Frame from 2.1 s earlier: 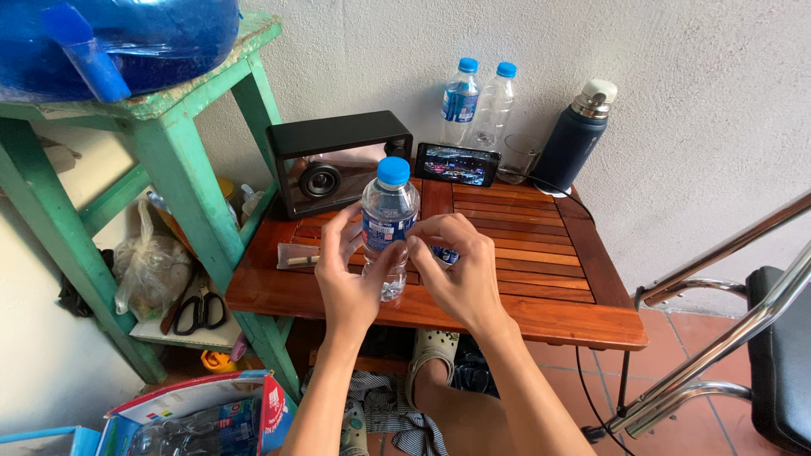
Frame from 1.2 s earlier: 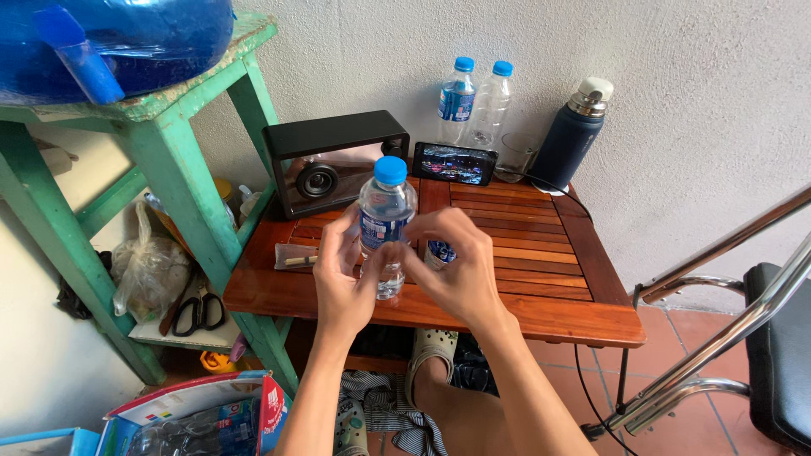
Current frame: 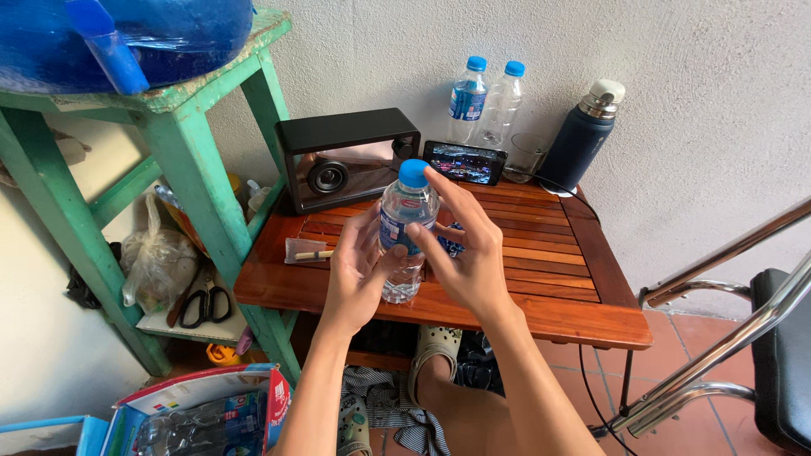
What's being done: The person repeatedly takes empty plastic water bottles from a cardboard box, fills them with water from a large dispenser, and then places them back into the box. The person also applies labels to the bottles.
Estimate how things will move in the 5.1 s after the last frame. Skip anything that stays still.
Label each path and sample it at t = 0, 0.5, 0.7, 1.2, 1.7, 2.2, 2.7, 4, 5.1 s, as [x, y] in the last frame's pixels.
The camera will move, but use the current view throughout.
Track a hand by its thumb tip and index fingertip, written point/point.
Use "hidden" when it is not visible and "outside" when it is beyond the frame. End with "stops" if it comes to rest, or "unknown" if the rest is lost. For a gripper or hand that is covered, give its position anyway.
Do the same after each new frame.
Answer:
small water bottle with blue label: [407, 233] [410, 232] [409, 232] [320, 274] outside outside outside outside hidden
clear unlabeled plastic bottle: hidden hidden hidden outside outside outside outside outside [377, 255]
blue bottle cap: hidden hidden hidden outside outside outside outside outside [427, 195]
left hand: [414, 250]/[391, 204] [410, 247]/[387, 200] [410, 248]/[389, 201] [329, 298]/[314, 237] outside/[191, 419] outside outside outside [374, 315]/[341, 267]
right hand: [407, 228]/[428, 170] [401, 243]/[432, 167] [401, 238]/[442, 160] [319, 280]/[343, 195] outside/[211, 415] outside outside outside [408, 176]/[416, 196]

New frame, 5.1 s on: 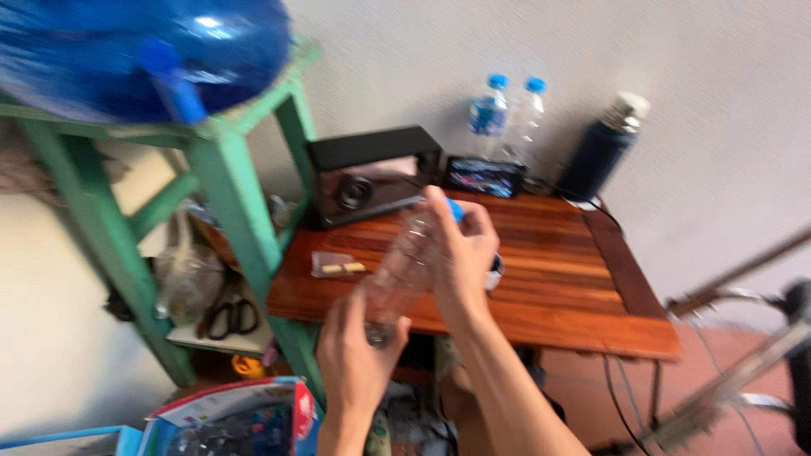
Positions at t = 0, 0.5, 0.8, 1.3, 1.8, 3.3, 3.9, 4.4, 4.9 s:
clear unlabeled plastic bottle: [405, 269] [419, 316] [401, 313] [316, 273] [254, 216] [245, 225] [252, 216] [233, 229] [244, 232]
blue bottle cap: [452, 210] [437, 217] [447, 200] [405, 277] hidden hidden hidden [373, 301] [373, 301]
left hand: [400, 326]/[369, 280] [419, 382]/[432, 334] [404, 377]/[429, 326] [364, 309]/[328, 279] [313, 256]/[260, 233] [232, 297]/[258, 261] [256, 291]/[276, 255] [242, 308]/[270, 258] [250, 302]/[267, 257]
right hand: [434, 193]/[442, 212] [443, 208]/[422, 217] [455, 195]/[432, 198] [390, 284]/[406, 268] [371, 265]/[386, 249] [152, 38]/[118, 38] [143, 34]/[123, 34] [137, 34]/[118, 47] [132, 37]/[102, 43]

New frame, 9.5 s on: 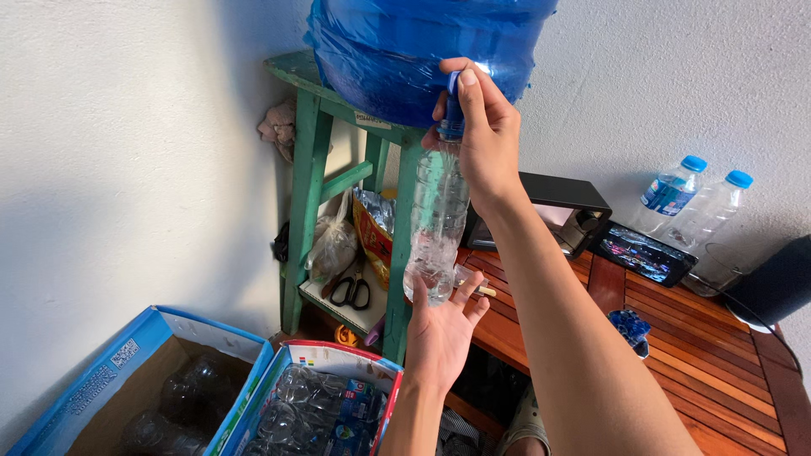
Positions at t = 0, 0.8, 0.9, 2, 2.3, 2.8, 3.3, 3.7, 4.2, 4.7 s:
left hand: [415, 279]/[444, 253] [414, 280]/[442, 254] [414, 280]/[443, 255] [415, 280]/[443, 255] [416, 280]/[440, 256] [414, 279]/[436, 256] [414, 279]/[435, 256] [415, 278]/[436, 256] [447, 284]/[435, 260] [460, 276]/[419, 250]

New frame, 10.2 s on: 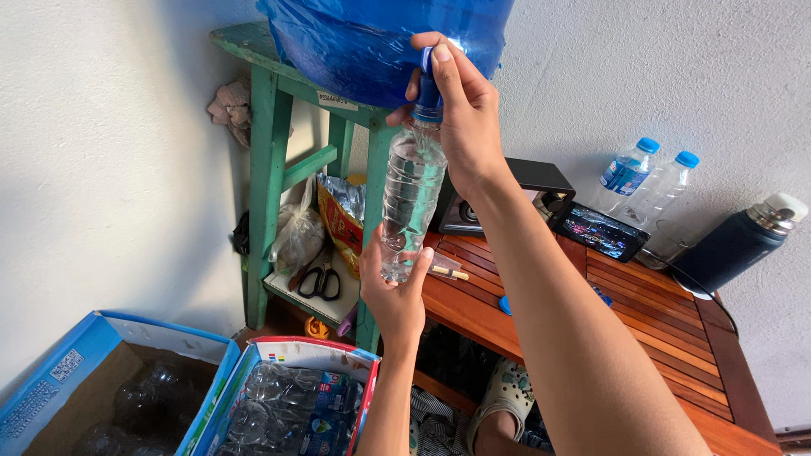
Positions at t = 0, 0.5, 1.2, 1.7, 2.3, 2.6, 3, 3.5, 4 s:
clear unlabeled plastic bottle: [412, 203] [412, 201] [414, 198] [414, 196] [439, 223] [482, 252] stops
blue bottle cap: [504, 305] [504, 305] [504, 305] [504, 305] [504, 305] [504, 305] [504, 305] [519, 277] hidden
left hand: [427, 252]/[384, 225] [427, 251]/[383, 224] [427, 249]/[384, 222] [425, 249]/[384, 222] [461, 278]/[420, 243] [484, 307]/[453, 266] [492, 311]/[461, 267] [494, 310]/[461, 266] [494, 307]/[456, 261]
right hand: [439, 52]/[410, 47] [438, 51]/[410, 46] [438, 45]/[413, 43] [444, 58]/[433, 31] [432, 223]/[456, 174] [480, 255]/[506, 212] [519, 280]/[520, 282] [517, 288]/[515, 283] [565, 192]/[564, 175]

